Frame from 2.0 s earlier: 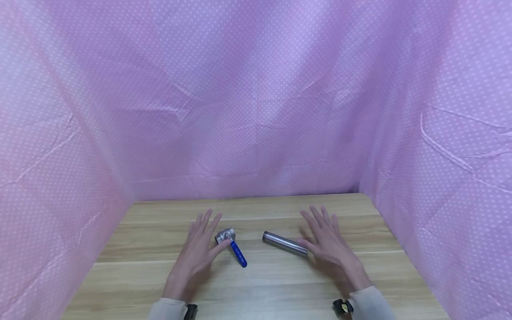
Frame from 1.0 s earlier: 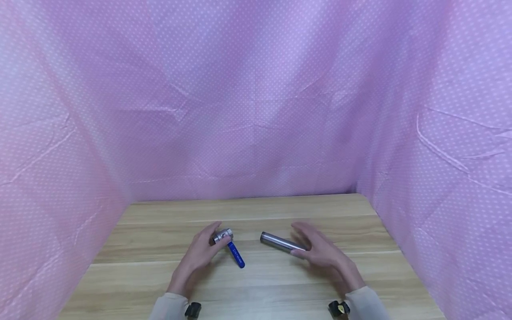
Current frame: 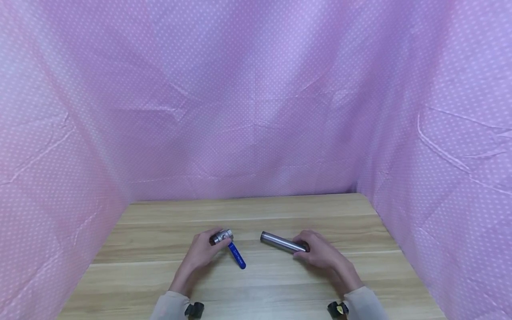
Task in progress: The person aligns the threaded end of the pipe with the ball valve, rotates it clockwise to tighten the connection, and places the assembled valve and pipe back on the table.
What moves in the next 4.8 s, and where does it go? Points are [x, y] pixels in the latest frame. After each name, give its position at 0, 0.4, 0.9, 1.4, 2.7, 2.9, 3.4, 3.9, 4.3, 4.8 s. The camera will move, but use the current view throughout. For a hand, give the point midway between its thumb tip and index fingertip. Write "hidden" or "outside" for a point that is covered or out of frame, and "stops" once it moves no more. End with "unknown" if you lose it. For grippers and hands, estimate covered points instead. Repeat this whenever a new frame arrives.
steel ball valve with blue handle: [226, 238] [226, 238] [226, 234] [228, 228] [237, 234] stops
threaded steel pipe: [284, 244] [284, 242] [283, 236] [284, 225] stops
left hand: [224, 237] [225, 238] [224, 233] [224, 227] [235, 235] stops
right hand: [291, 253] [293, 250] [294, 241] [297, 230] [302, 231] stops

